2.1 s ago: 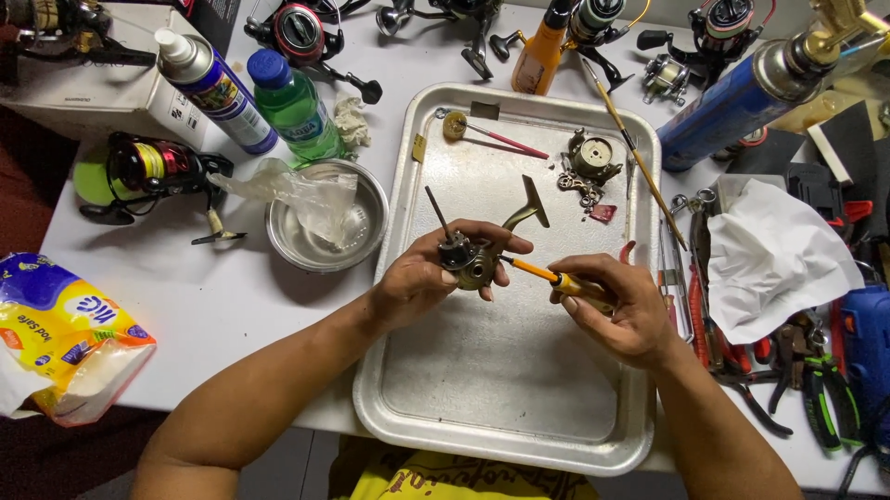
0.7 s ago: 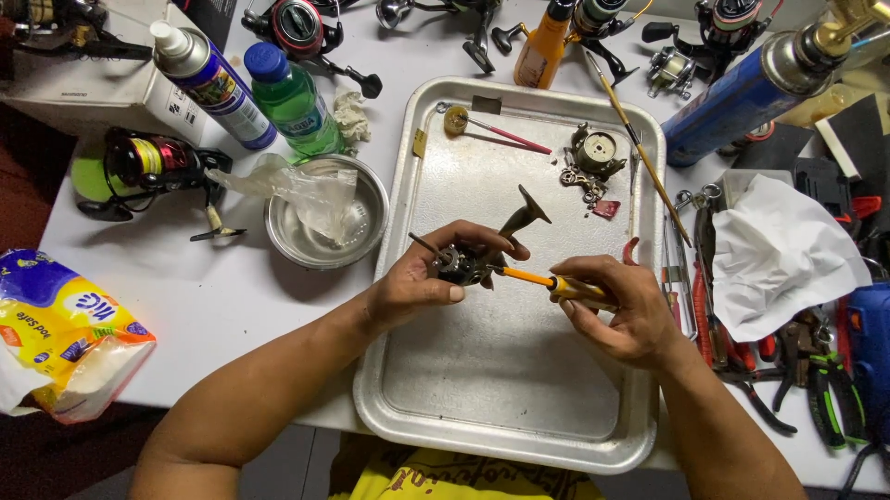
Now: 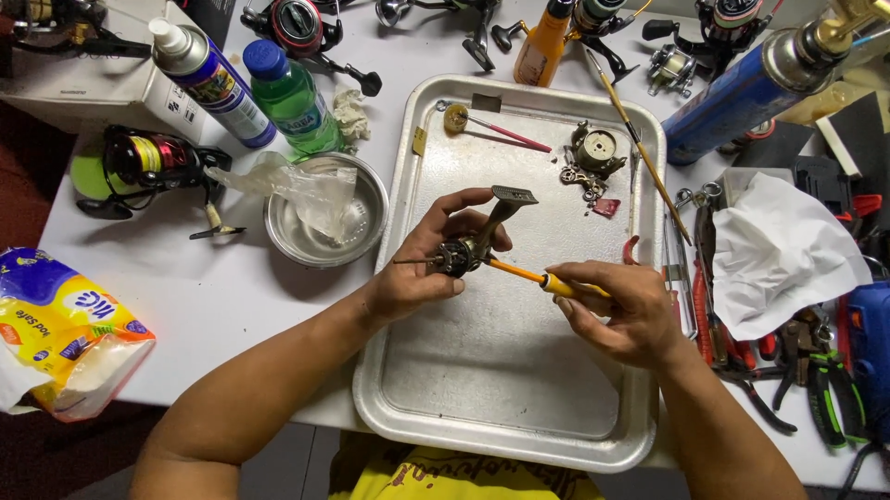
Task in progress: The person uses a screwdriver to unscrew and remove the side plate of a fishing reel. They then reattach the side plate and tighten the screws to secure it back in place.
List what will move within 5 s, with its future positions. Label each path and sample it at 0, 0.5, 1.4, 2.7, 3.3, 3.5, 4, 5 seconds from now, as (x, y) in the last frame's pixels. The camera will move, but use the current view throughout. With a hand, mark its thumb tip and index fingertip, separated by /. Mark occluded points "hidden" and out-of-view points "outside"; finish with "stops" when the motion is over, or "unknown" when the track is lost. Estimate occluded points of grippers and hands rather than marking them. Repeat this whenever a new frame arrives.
yellow-orange screwdriver: (549, 282) (549, 280) (567, 268) (535, 305) (538, 304) (537, 304) (525, 299) (534, 300)
left hand: (462, 290)/(488, 190) (472, 275)/(482, 181) (447, 238)/(473, 168) (435, 237)/(483, 259) (453, 245)/(477, 261) (474, 244)/(484, 262) (473, 234)/(472, 261) (463, 231)/(476, 249)
right hand: (563, 296)/(552, 272) (562, 297)/(552, 271) (586, 287)/(580, 261) (550, 322)/(540, 304) (562, 316)/(532, 302) (548, 323)/(519, 299) (545, 307)/(511, 296) (552, 300)/(534, 290)

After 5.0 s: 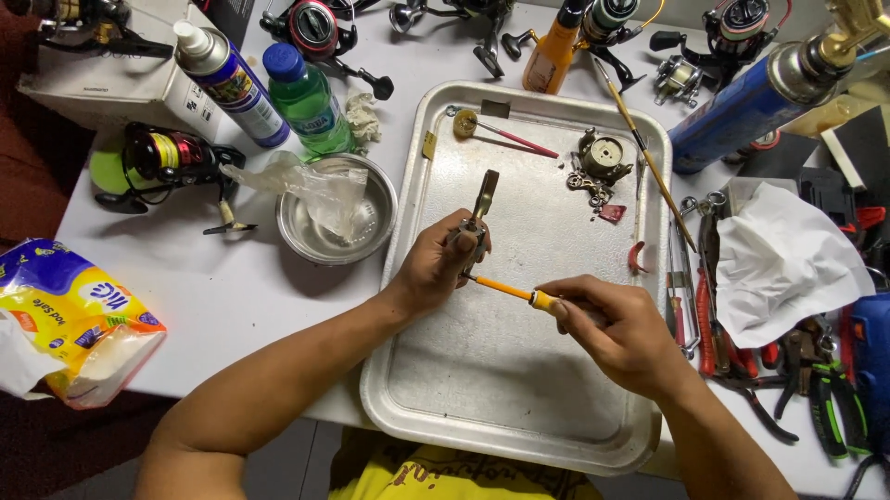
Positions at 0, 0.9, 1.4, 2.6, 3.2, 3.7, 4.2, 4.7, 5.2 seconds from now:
bronze fishing reel body: (470, 244) (464, 243) (460, 239) (462, 243) (445, 236) (454, 249) (459, 250) (453, 241) (451, 243)
yellow-orange screwdriver: (540, 300) (535, 291) (534, 286) (537, 288) (567, 278) (558, 277) (556, 288) (543, 282) (537, 280)
left hand: (471, 231)/(483, 250) (462, 219)/(483, 239) (451, 213)/(479, 234) (448, 217)/(481, 235) (435, 207)/(473, 219) (426, 222)/(491, 222) (445, 244)/(502, 229) (465, 254)/(491, 179) (477, 257)/(496, 184)
right hand: (557, 301)/(539, 290) (587, 296)/(562, 271) (583, 302)/(576, 253) (582, 302)/(583, 259) (609, 301)/(608, 279) (595, 298)/(597, 281) (575, 303)/(578, 288) (566, 308)/(553, 269) (560, 298)/(537, 274)

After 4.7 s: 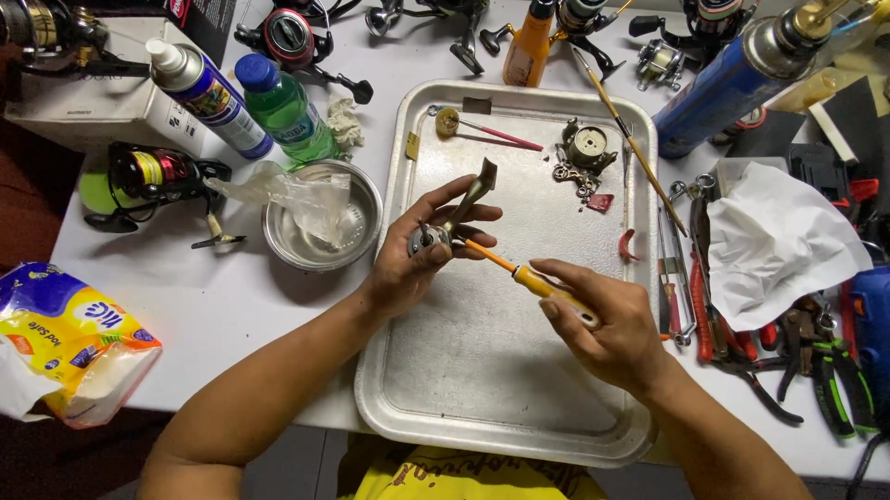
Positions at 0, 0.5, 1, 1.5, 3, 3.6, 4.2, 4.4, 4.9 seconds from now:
left hand: (443, 252)/(469, 176) (457, 254)/(474, 181) (440, 232)/(475, 180) (450, 243)/(472, 170) (440, 230)/(468, 173) (463, 239)/(484, 179) (456, 248)/(479, 183) (454, 242)/(481, 182) (444, 229)/(471, 176)
right hand: (550, 301)/(535, 263) (545, 292)/(522, 268) (550, 285)/(527, 265) (546, 290)/(527, 263) (542, 297)/(546, 248) (545, 284)/(527, 268) (546, 290)/(531, 267) (558, 279)/(534, 266) (582, 265)/(544, 275)

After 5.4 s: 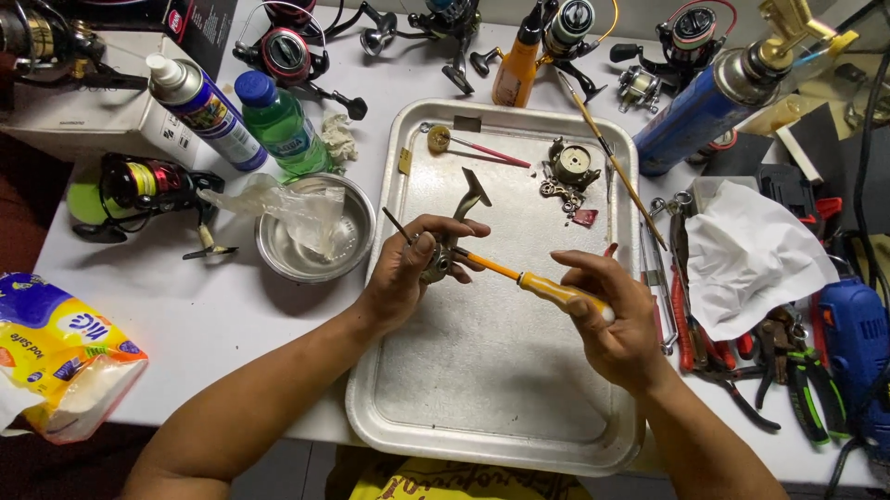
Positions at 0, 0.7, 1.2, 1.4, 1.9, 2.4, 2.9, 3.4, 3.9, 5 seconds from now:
left hand: (426, 233)/(469, 225) (431, 234)/(474, 231) (421, 225)/(469, 229) (424, 226)/(473, 231) (424, 224)/(473, 231) (428, 224)/(476, 234) (424, 222)/(471, 230) (424, 219)/(470, 230) (423, 227)/(471, 237) (486, 291)/(482, 264)
right hand: (574, 299)/(556, 254) (556, 310)/(574, 276) (559, 296)/(552, 271) (554, 302)/(572, 257) (576, 305)/(563, 265) (559, 314)/(556, 273) (559, 307)/(565, 265) (559, 312)/(561, 260) (550, 295)/(554, 264) (559, 303)/(560, 287)

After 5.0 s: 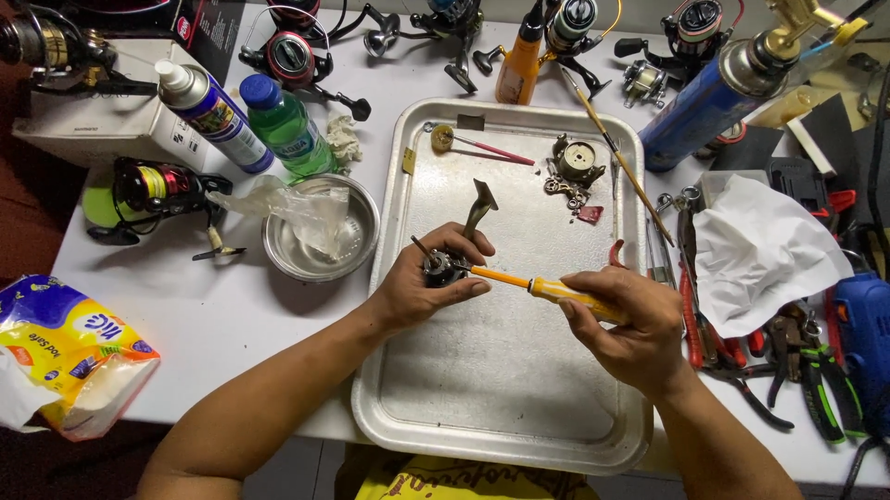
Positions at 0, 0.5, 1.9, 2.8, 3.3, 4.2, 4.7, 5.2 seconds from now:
bronze fishing reel body: (444, 267) (441, 268) (439, 271) (438, 268) (438, 275) (437, 273) (436, 270) (476, 310)
yellow-orange screwdriver: (538, 287) (536, 286) (535, 297) (533, 292) (529, 297) (529, 287) (543, 274) (523, 300)
left hand: (488, 288)/(485, 261) (486, 281)/(475, 264) (487, 286)/(468, 275) (480, 272)/(472, 276) (485, 286)/(478, 274) (484, 283)/(477, 268) (482, 279)/(456, 248) (502, 330)/(490, 302)
right hand: (562, 299)/(563, 283) (556, 299)/(555, 280) (553, 322)/(549, 281) (536, 308)/(539, 268) (537, 317)/(526, 292) (548, 297)/(537, 286) (557, 287)/(551, 266) (545, 330)/(547, 300)

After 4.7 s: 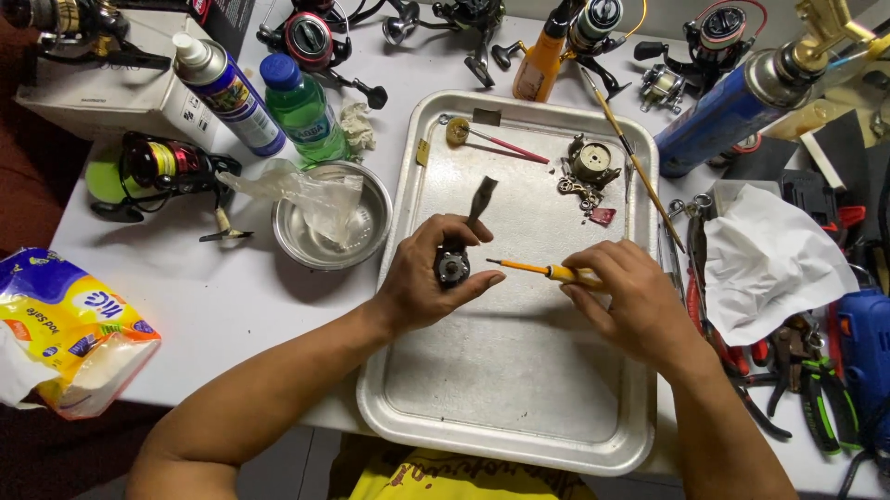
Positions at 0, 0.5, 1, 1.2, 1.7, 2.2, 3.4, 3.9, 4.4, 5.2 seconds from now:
bronze fishing reel body: (452, 262) (488, 305) (496, 316) (497, 318) (498, 317) (500, 316) (504, 317) (503, 317) (503, 318) (441, 240)
yellow-orange screwdriver: (556, 272) (539, 297) (539, 297) (539, 297) (539, 297) (539, 297) (539, 297) (539, 297) (552, 289) (569, 278)
left hand: (498, 275)/(473, 242) (514, 327)/(503, 298) (517, 332)/(516, 305) (518, 333)/(517, 306) (519, 336)/(518, 307) (524, 333)/(516, 303) (522, 337)/(519, 308) (522, 337)/(519, 308) (523, 337)/(519, 308) (401, 189)/(457, 221)
right hand: (569, 286)/(564, 265) (559, 329)/(563, 298) (511, 324)/(507, 316) (510, 324)/(510, 321) (508, 325)/(513, 322) (508, 331)/(522, 330) (515, 332)/(513, 332) (516, 328)/(517, 328) (515, 330)/(508, 327) (583, 297)/(588, 282)

